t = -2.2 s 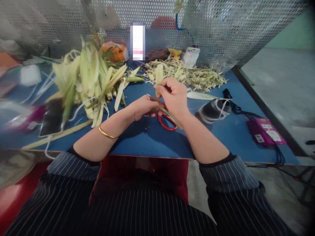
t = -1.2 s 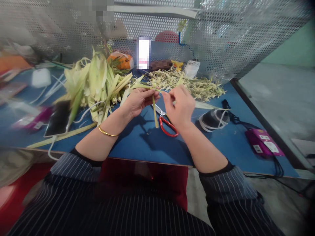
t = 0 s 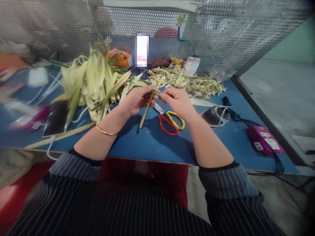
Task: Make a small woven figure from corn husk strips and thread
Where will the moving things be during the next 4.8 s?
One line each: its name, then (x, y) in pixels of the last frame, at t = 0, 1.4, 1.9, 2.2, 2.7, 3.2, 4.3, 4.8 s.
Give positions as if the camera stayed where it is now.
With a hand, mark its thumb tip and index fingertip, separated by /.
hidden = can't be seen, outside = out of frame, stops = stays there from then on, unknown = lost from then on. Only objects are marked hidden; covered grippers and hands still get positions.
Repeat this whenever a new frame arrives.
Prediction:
woven corn husk strip figure: (155, 92) (161, 102) (162, 107) (163, 108) (156, 93) (155, 91) (155, 92) (157, 97)
left hand: (157, 86)/(157, 92) (164, 101)/(162, 104) (164, 109)/(163, 112) (166, 110)/(163, 114) (158, 89)/(159, 94) (156, 91)/(158, 92) (155, 90)/(158, 91) (160, 96)/(158, 97)
right hand: (161, 95)/(163, 102) (162, 92)/(166, 99) (157, 98)/(159, 103) (158, 96)/(164, 102) (162, 92)/(165, 101) (164, 92)/(164, 95) (161, 89)/(161, 96) (163, 91)/(165, 94)

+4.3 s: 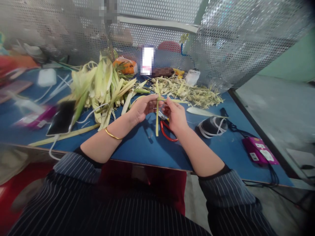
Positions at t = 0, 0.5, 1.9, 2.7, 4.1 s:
woven corn husk strip figure: (158, 100) (161, 104) (164, 109) (163, 118) (155, 103)
left hand: (159, 98)/(162, 98) (163, 103)/(161, 104) (167, 107)/(167, 109) (171, 116)/(164, 123) (162, 105)/(161, 104)
right hand: (165, 97)/(164, 103) (166, 99)/(168, 101) (166, 97)/(167, 102) (162, 103)/(162, 105) (158, 107)/(156, 110)

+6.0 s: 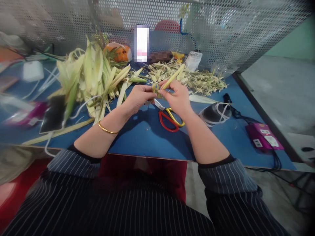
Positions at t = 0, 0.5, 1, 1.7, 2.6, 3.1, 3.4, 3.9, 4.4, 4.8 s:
woven corn husk strip figure: (156, 89) (156, 89) (156, 90) (157, 88) (158, 91) (162, 100) (164, 103) (164, 106) (164, 103) (164, 107)
left hand: (157, 97)/(157, 97) (159, 94)/(157, 96) (158, 94)/(157, 94) (157, 93)/(157, 95) (159, 97)/(159, 98) (159, 102)/(161, 106) (158, 104)/(159, 108) (165, 112)/(161, 114) (169, 107)/(161, 112) (169, 111)/(164, 115)
right hand: (159, 90)/(160, 92) (162, 94)/(165, 98) (167, 91)/(165, 91) (165, 88)/(168, 94) (164, 93)/(165, 96) (161, 90)/(165, 95) (161, 96)/(164, 99) (170, 84)/(170, 90) (168, 80)/(168, 89) (165, 81)/(168, 91)

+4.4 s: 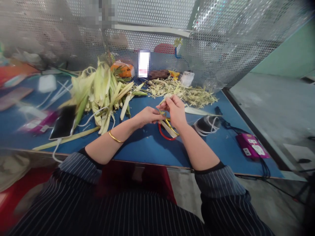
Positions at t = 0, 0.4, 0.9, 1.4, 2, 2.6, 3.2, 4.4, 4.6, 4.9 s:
woven corn husk strip figure: (163, 115) (162, 118) (161, 116) (162, 117) (155, 104) (159, 111) (149, 101) (147, 101) (146, 101) (153, 105)
left hand: (167, 118)/(160, 122) (167, 121)/(162, 125) (166, 119)/(161, 123) (168, 121)/(161, 125) (158, 103)/(157, 107) (163, 114)/(162, 116) (153, 100)/(152, 103) (151, 97)/(149, 99) (151, 98)/(149, 99) (155, 97)/(155, 104)
right hand: (166, 96)/(166, 103) (164, 97)/(166, 104) (164, 95)/(166, 104) (163, 97)/(166, 105) (172, 93)/(173, 97) (165, 99)/(165, 102) (164, 102)/(164, 107) (144, 118)/(146, 125) (143, 117)/(146, 125) (159, 101)/(161, 103)

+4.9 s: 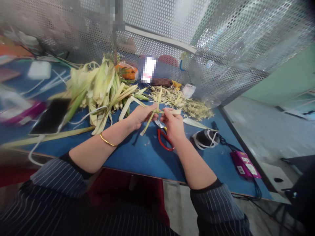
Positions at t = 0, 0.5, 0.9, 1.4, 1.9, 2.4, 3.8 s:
woven corn husk strip figure: (156, 111) (156, 112) (157, 111) (163, 119) (162, 123) (164, 126) (163, 124)
left hand: (159, 104)/(158, 111) (163, 113)/(158, 116) (161, 111)/(159, 115) (167, 117)/(162, 124) (166, 124)/(158, 130) (164, 129)/(158, 132) (166, 124)/(161, 130)
right hand: (163, 108)/(164, 111) (164, 111)/(165, 112) (170, 108)/(171, 108) (165, 108)/(165, 113) (160, 113)/(162, 118) (163, 111)/(164, 117) (165, 108)/(168, 113)

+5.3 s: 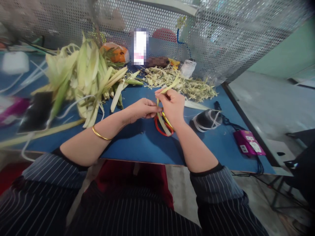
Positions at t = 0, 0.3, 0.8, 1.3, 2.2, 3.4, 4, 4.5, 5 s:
woven corn husk strip figure: (158, 109) (157, 103) (159, 103) (152, 90) (149, 90) (149, 93) (154, 102) (155, 110) (155, 109)
left hand: (164, 110)/(157, 115) (158, 96)/(159, 107) (161, 102)/(158, 109) (156, 93)/(157, 92) (152, 91)/(154, 88) (153, 93)/(149, 92) (158, 104)/(154, 105) (162, 110)/(155, 116) (159, 112)/(156, 118)
right hand: (159, 93)/(157, 92) (170, 82)/(169, 93) (164, 86)/(162, 95) (150, 98)/(150, 102) (153, 94)/(153, 104) (151, 100)/(149, 103) (156, 92)/(157, 97) (154, 96)/(155, 98) (155, 96)/(161, 103)

